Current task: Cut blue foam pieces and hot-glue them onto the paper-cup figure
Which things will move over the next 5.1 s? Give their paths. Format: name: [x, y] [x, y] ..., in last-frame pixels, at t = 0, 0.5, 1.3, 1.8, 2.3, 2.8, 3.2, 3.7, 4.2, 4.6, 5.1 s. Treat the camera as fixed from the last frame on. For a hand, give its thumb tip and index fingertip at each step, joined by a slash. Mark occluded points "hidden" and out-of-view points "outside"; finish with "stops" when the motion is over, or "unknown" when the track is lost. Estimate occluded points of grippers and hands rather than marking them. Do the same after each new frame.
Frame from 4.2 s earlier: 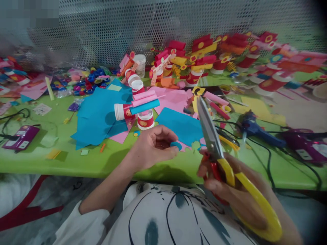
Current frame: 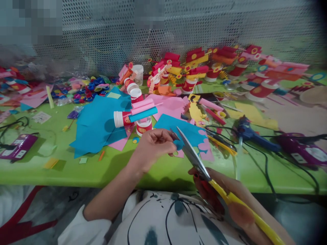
scissors with red and yellow handles: hidden [211, 179] [228, 156] [209, 177] [206, 175] stops
small blue foam circle: [178, 144] [177, 148] [191, 155] [177, 139] [179, 137] stops
left hand: [178, 148]/[171, 148] [178, 153]/[171, 150] [200, 162]/[188, 160] [181, 141]/[172, 143] [183, 139]/[176, 145] [183, 138]/[176, 144] [182, 138]/[176, 144] [182, 138]/[172, 143] [182, 138]/[171, 144] [182, 138]/[173, 143] [182, 139]/[174, 144]

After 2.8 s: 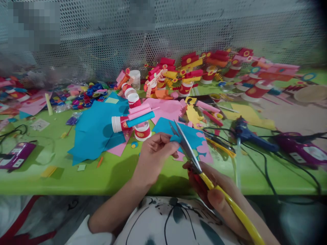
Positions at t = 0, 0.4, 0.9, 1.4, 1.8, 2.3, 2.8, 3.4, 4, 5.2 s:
scissors with red and yellow handles: [203, 177] [204, 177] [204, 177] [203, 177] [203, 177] [204, 177] [204, 184] [205, 186] [202, 175] [181, 147]
small blue foam circle: [175, 140] [175, 139] [175, 139] [174, 139] [174, 139] [174, 140] [169, 145] [168, 148] [155, 147] [137, 152]
left hand: [179, 142]/[173, 148] [179, 142]/[173, 148] [179, 142]/[169, 148] [178, 142]/[168, 148] [178, 142]/[170, 148] [179, 143]/[171, 149] [172, 150]/[161, 150] [171, 153]/[161, 152] [157, 152]/[151, 155] [139, 151]/[134, 146]
right hand: [212, 192]/[185, 170] [215, 193]/[185, 170] [217, 197]/[184, 171] [217, 198]/[185, 168] [213, 194]/[184, 169] [216, 196]/[185, 171] [225, 205]/[185, 178] [222, 203]/[184, 184] [192, 175]/[194, 159] [149, 155]/[147, 155]

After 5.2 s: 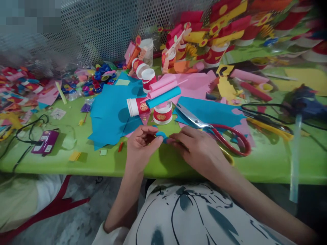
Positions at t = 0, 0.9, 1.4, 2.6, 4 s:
left hand: [163, 136]/[157, 131] [168, 138]/[165, 138] [166, 142]/[165, 141] [164, 138]/[160, 137] [170, 136]/[162, 129]
right hand: [174, 139]/[170, 139] [184, 142]/[170, 142] [185, 144]/[171, 143] [178, 141]/[170, 142] [177, 135]/[177, 135]

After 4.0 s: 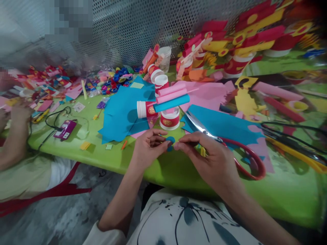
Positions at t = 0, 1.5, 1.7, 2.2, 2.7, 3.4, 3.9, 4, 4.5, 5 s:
small blue foam circle: [170, 142] outside outside [304, 128] [295, 128] [287, 129] [288, 134] [291, 134] [296, 135] [292, 124]
small pink foam ring: [175, 145] outside outside [304, 128] [298, 126] [288, 128] [289, 133] [291, 133] [296, 134] [293, 123]
left hand: [173, 142]/[167, 134] outside outside [307, 128]/[288, 131] [293, 132]/[280, 134] [308, 129]/[279, 131] [305, 133]/[278, 136] [304, 132]/[279, 136] [317, 134]/[284, 139] [315, 123]/[285, 129]
right hand: [179, 142]/[180, 143] outside outside [322, 127]/[303, 137] [305, 129]/[285, 139] outside outside outside outside unknown

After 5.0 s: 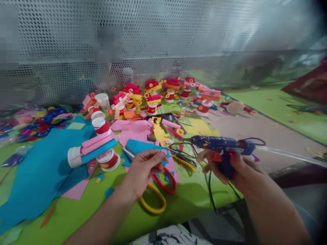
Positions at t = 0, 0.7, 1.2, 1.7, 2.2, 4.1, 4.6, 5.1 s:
small blue foam circle: [164, 153] [165, 154] [166, 155] [167, 154] [168, 155] [169, 159] stops
small pink foam ring: [164, 152] [165, 153] [166, 155] [167, 155] [168, 156] [169, 159] stops
dark blue hot glue gun: [224, 148] [210, 155] [213, 159] [214, 162] [219, 164] hidden hidden [237, 153]
left hand: [167, 153]/[165, 155] [166, 154]/[166, 154] [168, 154]/[167, 155] [167, 156]/[166, 155] [168, 157]/[167, 156] [170, 158]/[168, 157] stops
right hand: [233, 152]/[206, 158] [217, 163]/[201, 171] [214, 166]/[208, 177] [217, 170]/[206, 177] [218, 174]/[214, 179] unknown

